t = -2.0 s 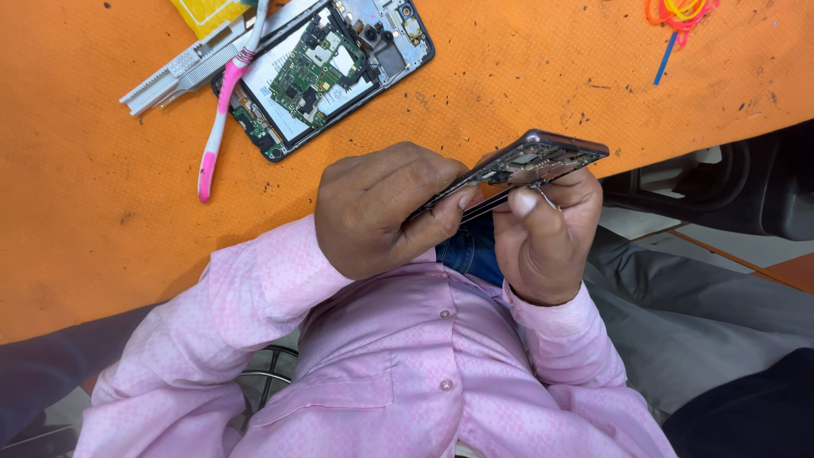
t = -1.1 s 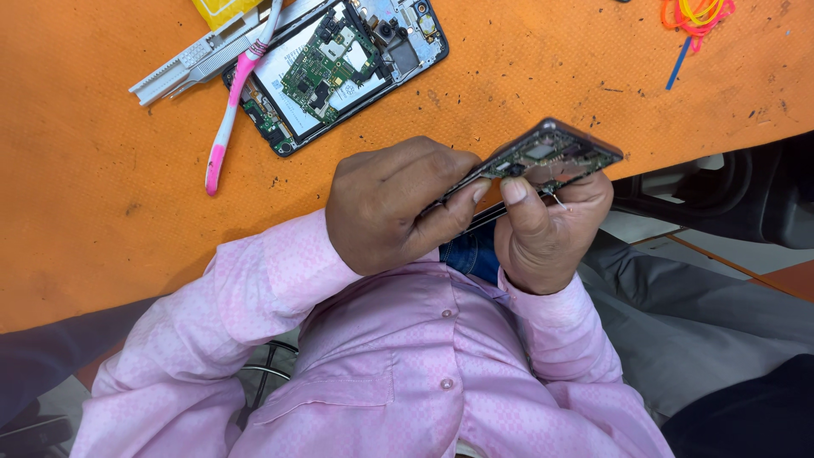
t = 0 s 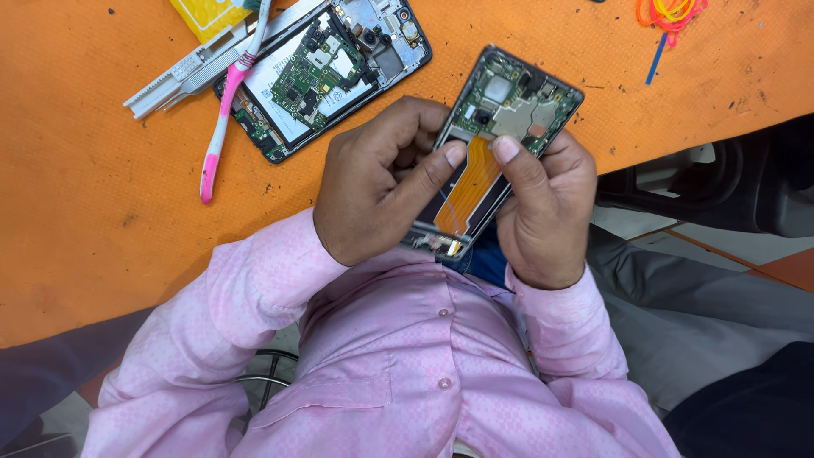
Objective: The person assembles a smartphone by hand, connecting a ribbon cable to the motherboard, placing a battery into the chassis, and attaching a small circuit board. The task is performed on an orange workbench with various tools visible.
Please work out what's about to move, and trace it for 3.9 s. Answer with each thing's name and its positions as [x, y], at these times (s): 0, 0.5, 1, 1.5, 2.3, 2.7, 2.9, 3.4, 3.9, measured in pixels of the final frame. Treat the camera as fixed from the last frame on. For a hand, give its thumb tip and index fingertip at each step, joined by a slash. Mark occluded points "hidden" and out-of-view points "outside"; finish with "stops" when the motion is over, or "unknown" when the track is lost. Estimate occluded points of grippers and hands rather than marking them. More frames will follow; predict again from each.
open smartphone chassis with orange ribbon cable: [488, 155] [471, 145] [512, 143] [496, 136] [502, 145] stops
left hand: [458, 149]/[454, 129] [440, 133]/[431, 57] [458, 154]/[397, 45] [475, 210]/[478, 92] [475, 217]/[486, 89] [475, 218]/[488, 89] [474, 218]/[488, 89] [482, 221]/[492, 99] [484, 209]/[490, 100]
right hand: [508, 147]/[503, 132] [491, 179]/[508, 126] [550, 128]/[535, 94] [577, 124]/[574, 90] [593, 150]/[596, 134] [517, 187]/[514, 177] [521, 192]/[513, 179] [595, 109]/[614, 104] [653, 101]/[660, 83]

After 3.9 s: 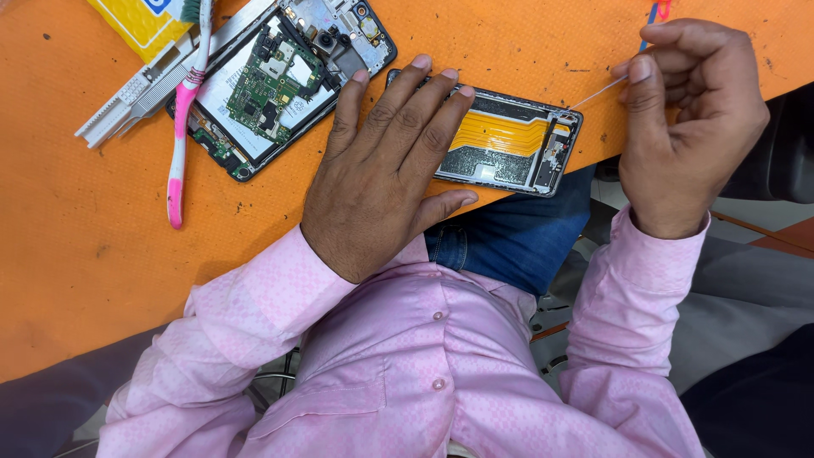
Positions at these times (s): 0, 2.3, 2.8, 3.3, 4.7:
open smartphone chassis with orange ribbon cable: [483, 135] [508, 136] [506, 132] [509, 133] [464, 158]
left hand: [473, 204]/[465, 89] [491, 208]/[475, 89] [493, 206]/[479, 90] [498, 209]/[480, 89] [492, 270]/[502, 182]

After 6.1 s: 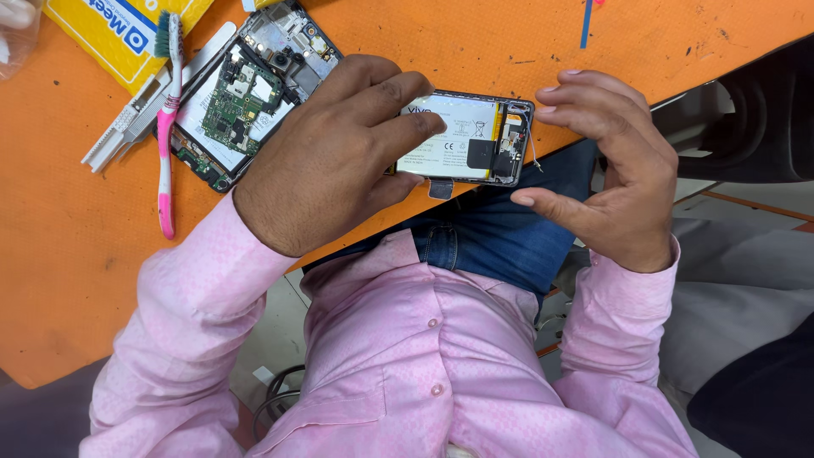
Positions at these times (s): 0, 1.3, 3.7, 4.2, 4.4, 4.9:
small green circuit board: hidden hidden hidden outside [602, 20] [513, 85]
left hand: [405, 183]/[436, 120] [397, 186]/[409, 113] [401, 184]/[389, 155] [399, 185]/[391, 157] [399, 187]/[388, 156] [395, 190]/[381, 144]
right hand: [502, 197]/[545, 115] [492, 185]/[511, 125] unknown

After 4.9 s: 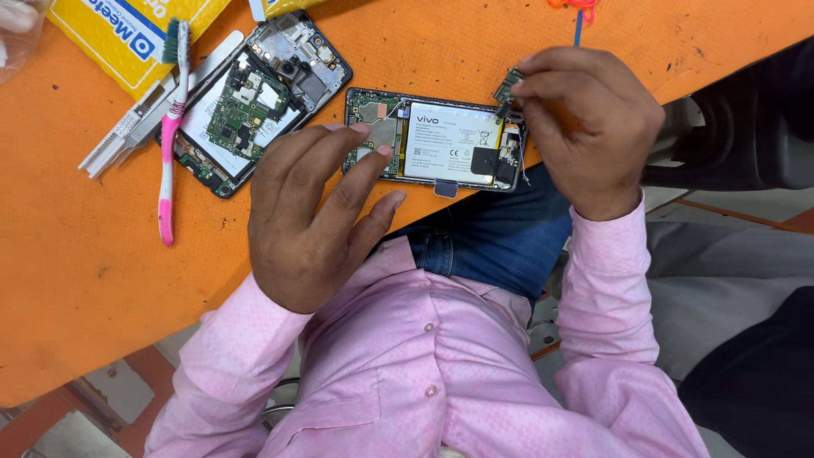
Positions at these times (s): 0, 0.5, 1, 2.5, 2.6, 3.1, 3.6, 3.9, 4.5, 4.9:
open smartphone chassis with orange ribbon cable: [435, 140] [435, 145] [437, 165] [414, 190] [414, 190] [414, 190] [414, 190] [414, 190] [414, 190] [405, 191]
small green circuit board: [507, 92] [520, 91] [520, 91] [508, 98] [509, 105] [469, 126] [413, 67] [400, 63] [416, 74] [415, 67]
left hand: [394, 194]/[383, 149] [426, 211]/[426, 82] [412, 225]/[407, 110] [404, 314]/[379, 208] [395, 314]/[369, 205] [430, 156]/[426, 79] [403, 95]/[417, 43] [390, 78]/[368, 54] [403, 92]/[390, 77] [393, 88]/[385, 75]
right hand: [531, 95]/[529, 92] [550, 172]/[572, 159] [491, 194]/[524, 171] [511, 112]/[526, 88] [509, 105]/[531, 101] [487, 117]/[506, 70] [486, 92]/[496, 58] [435, 153]/[446, 116] [423, 158]/[442, 113] [393, 178]/[408, 127]

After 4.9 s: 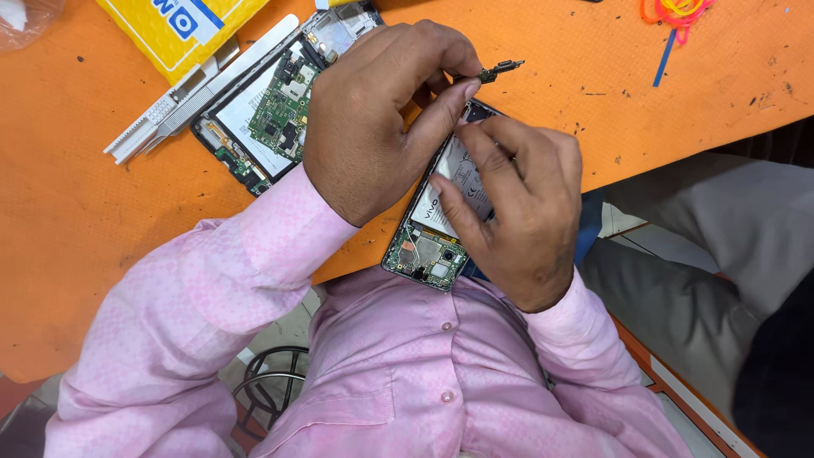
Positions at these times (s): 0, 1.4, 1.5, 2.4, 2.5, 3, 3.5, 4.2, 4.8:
small green circuit board: [491, 73] [483, 99] [469, 104] [479, 123] [480, 124] [481, 126] [471, 111] [492, 120] [491, 124]
left hand: [460, 90]/[458, 76] [456, 107]/[468, 91] [458, 116]/[465, 93] [475, 122]/[474, 105] [472, 121]/[474, 105] [471, 123]/[473, 107] [463, 112]/[472, 97] [467, 123]/[485, 105] [451, 142]/[470, 122]
right hand: [438, 181]/[466, 131] [483, 172]/[488, 137] [483, 173]/[488, 141] stops

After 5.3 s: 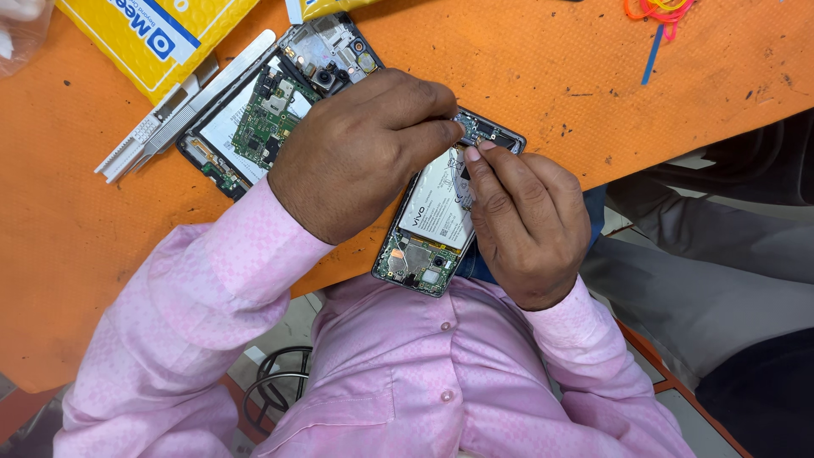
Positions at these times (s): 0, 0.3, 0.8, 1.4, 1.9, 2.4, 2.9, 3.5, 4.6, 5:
left hand: [434, 153]/[453, 131] [437, 159]/[445, 132] [436, 156]/[456, 136] [432, 150]/[453, 133] [440, 138]/[446, 117] [428, 136]/[450, 116] [433, 155]/[448, 121] [433, 170]/[434, 146] [431, 160]/[435, 140] [431, 175]/[444, 146]
right hand: [477, 185]/[471, 152] [478, 187]/[472, 154] [479, 190]/[471, 154] [480, 191]/[469, 155] [477, 186]/[468, 152] [478, 183]/[467, 149] [477, 181]/[480, 158] [505, 163]/[482, 134] [504, 169]/[485, 139] [489, 136]/[506, 117]

